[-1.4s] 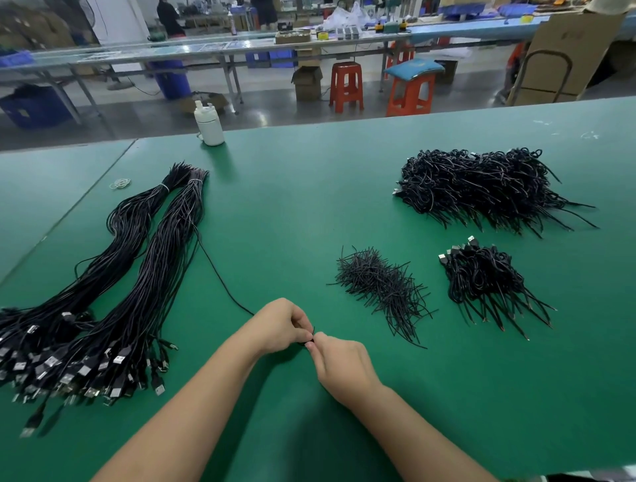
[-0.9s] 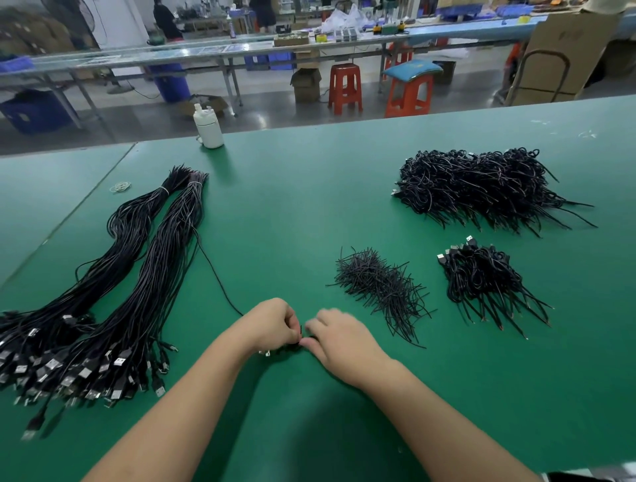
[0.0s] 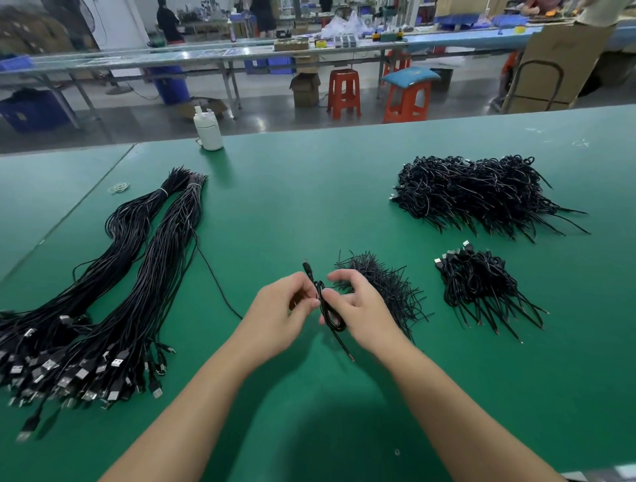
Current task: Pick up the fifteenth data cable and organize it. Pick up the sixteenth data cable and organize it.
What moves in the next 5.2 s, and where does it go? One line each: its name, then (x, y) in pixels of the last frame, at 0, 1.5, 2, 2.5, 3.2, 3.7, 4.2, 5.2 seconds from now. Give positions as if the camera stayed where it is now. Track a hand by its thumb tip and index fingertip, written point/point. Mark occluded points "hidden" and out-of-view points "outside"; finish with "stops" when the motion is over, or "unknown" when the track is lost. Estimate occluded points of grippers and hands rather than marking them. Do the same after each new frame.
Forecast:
black USB data cable: (329, 310) (340, 319) (424, 282) (456, 277) hidden hidden hidden hidden
black USB data cable: (217, 283) (217, 283) (217, 283) (217, 283) (237, 291) (279, 297) (287, 303) (299, 341)
left hand: (315, 299)/(313, 303) (312, 306)/(323, 308) (288, 323)/(286, 313) (275, 324)/(269, 323) (269, 337)/(277, 328) (332, 311)/(336, 306) (324, 304)/(342, 307) (282, 342)/(284, 345)
right hand: (323, 291)/(323, 284) (332, 297)/(329, 322) (415, 269)/(422, 287) (408, 280)/(406, 278) (333, 327)/(327, 316) (326, 336)/(325, 338) (333, 324)/(333, 343) (316, 345)/(323, 354)

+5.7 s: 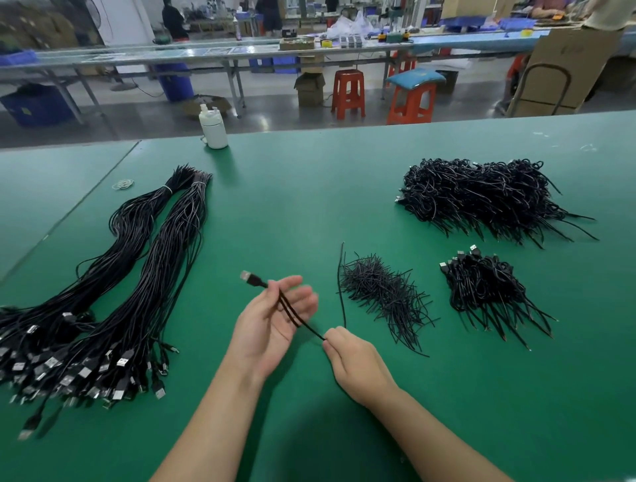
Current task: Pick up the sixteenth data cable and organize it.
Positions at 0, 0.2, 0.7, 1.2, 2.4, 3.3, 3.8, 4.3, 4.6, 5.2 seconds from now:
black USB data cable: (293, 313) (312, 336) (298, 327) (303, 324) (323, 319) (336, 310) (336, 302) (376, 303) (372, 303) (364, 307)
black twist tie: hidden hidden hidden hidden hidden hidden hidden hidden (355, 286) (344, 305)
left hand: (278, 279)/(304, 282) (321, 338)/(325, 366) (305, 332)/(315, 319) (317, 309)/(333, 330) (329, 302)/(337, 315) (353, 314)/(342, 318) (343, 304)/(338, 314) (357, 293)/(347, 292) (356, 283)/(353, 288) (336, 311)/(336, 316)
right hand: (324, 342)/(332, 352) (324, 342)/(332, 349) (328, 344)/(327, 344) (337, 336)/(338, 341) (319, 343)/(327, 330) (344, 323)/(340, 331) (341, 320)/(334, 326) (375, 317)/(370, 334) (372, 314)/(368, 324) (364, 318)/(362, 331)

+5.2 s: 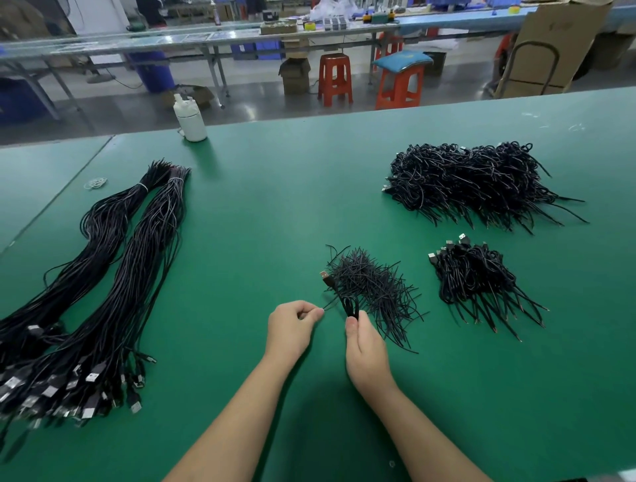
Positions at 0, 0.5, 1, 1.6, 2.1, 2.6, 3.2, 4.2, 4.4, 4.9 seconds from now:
black USB data cable: (349, 306) (336, 312) (338, 311) (337, 324) (324, 337) (325, 339) (326, 340) (319, 334) (317, 325) (306, 309)
black twist tie: (329, 304) (331, 322) (337, 318) (343, 312) (326, 335) hidden hidden (317, 328) (313, 319) (304, 314)
left hand: (321, 310)/(321, 316) (330, 320)/(332, 322) (329, 324)/(330, 330) (332, 317)/(339, 321) (325, 325)/(322, 331) (324, 324)/(322, 329) (312, 331)/(318, 330) (312, 325)/(307, 330) (303, 318)/(300, 323) (297, 316)/(293, 322)
right hand: (350, 318)/(348, 331) (341, 321)/(342, 337) (340, 319)/(341, 334) (338, 328)/(341, 343) (328, 340)/(331, 348) (329, 342)/(326, 346) (328, 347)/(329, 347) (324, 323)/(322, 305) (320, 312)/(314, 311) (306, 310)/(304, 312)

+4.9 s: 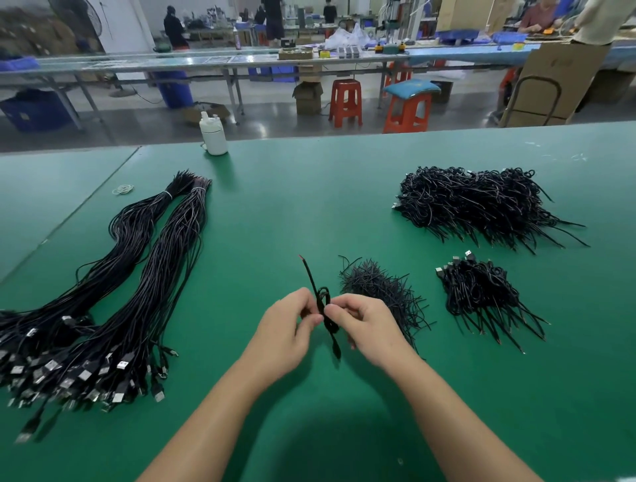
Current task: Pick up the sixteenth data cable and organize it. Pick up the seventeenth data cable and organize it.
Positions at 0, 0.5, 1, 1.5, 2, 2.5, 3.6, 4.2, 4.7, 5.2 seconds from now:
black USB data cable: (326, 308) (336, 328) (326, 310) (332, 312) (355, 324) (464, 283) hidden hidden hidden hidden
bundle of long black USB cables: (161, 284) (161, 284) (161, 284) (161, 284) (161, 284) (161, 284) (159, 281) (171, 281) (221, 266) (217, 264)
black twist tie: (324, 313) (334, 318) (324, 309) (329, 313) (350, 318) hidden hidden hidden hidden hidden
left hand: (317, 315)/(315, 319) (323, 316)/(330, 317) (317, 310)/(317, 308) (324, 316)/(322, 315) (334, 318)/(338, 312) (292, 325)/(294, 317) (176, 319)/(160, 296) (175, 306)/(152, 290) (230, 275)/(216, 273) (212, 263)/(213, 271)
right hand: (325, 309)/(324, 311) (333, 307)/(330, 307) (333, 310)/(314, 292) (329, 310)/(328, 325) (354, 316)/(355, 335) (463, 274)/(474, 275) (338, 345)/(342, 333) (334, 347)/(337, 337) stops

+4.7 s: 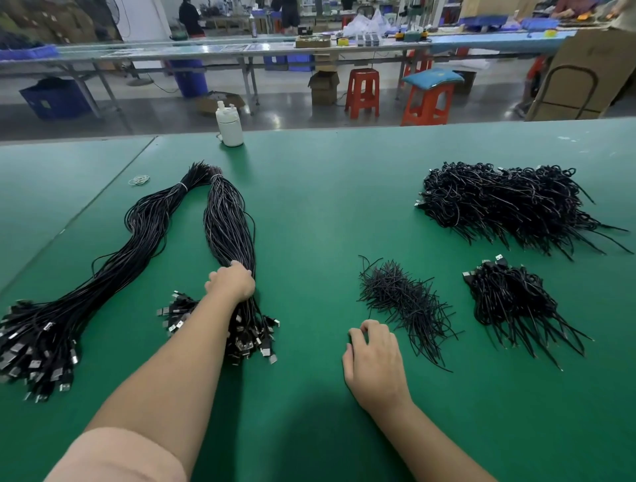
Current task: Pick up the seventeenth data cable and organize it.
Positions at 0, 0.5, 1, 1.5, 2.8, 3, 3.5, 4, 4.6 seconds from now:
black USB data cable: hidden hidden hidden (354, 307) (339, 305) (338, 312) (341, 339) (312, 330) (312, 308)
left hand: (246, 273)/(232, 270) (228, 260)/(230, 269) (275, 276)/(269, 269) (352, 305)/(345, 302) (346, 288)/(370, 276) (343, 292)/(378, 293) (338, 348)/(347, 385) (297, 281)/(317, 283) (299, 271)/(326, 269)
right hand: (353, 350)/(357, 343) (353, 350)/(357, 344) (351, 350)/(355, 337) (356, 338)/(372, 315) (346, 322)/(341, 339) (343, 321)/(339, 343) (359, 316)/(368, 345) (331, 332)/(344, 364) (338, 327)/(345, 354)

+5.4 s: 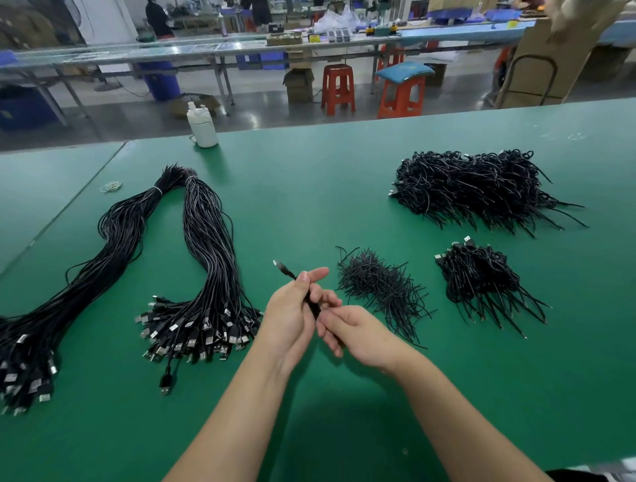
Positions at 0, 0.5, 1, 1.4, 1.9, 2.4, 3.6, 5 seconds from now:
black USB data cable: (312, 304) (309, 304) (327, 321) (331, 318) (333, 334) (338, 313) (343, 312) (348, 335)
black twist tie: (346, 306) (346, 306) (346, 306) (346, 306) (346, 306) hidden (329, 333) (346, 308)
left hand: (305, 273)/(324, 274) (312, 276)/(327, 282) (332, 297)/(350, 312) (320, 300)/(326, 326) (335, 315)/(328, 325) (346, 305)/(346, 315) (315, 329)/(320, 329) (331, 319)/(338, 324)
right hand: (321, 314)/(321, 336) (322, 353)/(321, 335) (319, 338)/(315, 324) (327, 332)/(344, 337) (331, 345)/(347, 354) (338, 325)/(331, 331) (343, 322)/(347, 344) (342, 327)/(342, 340)

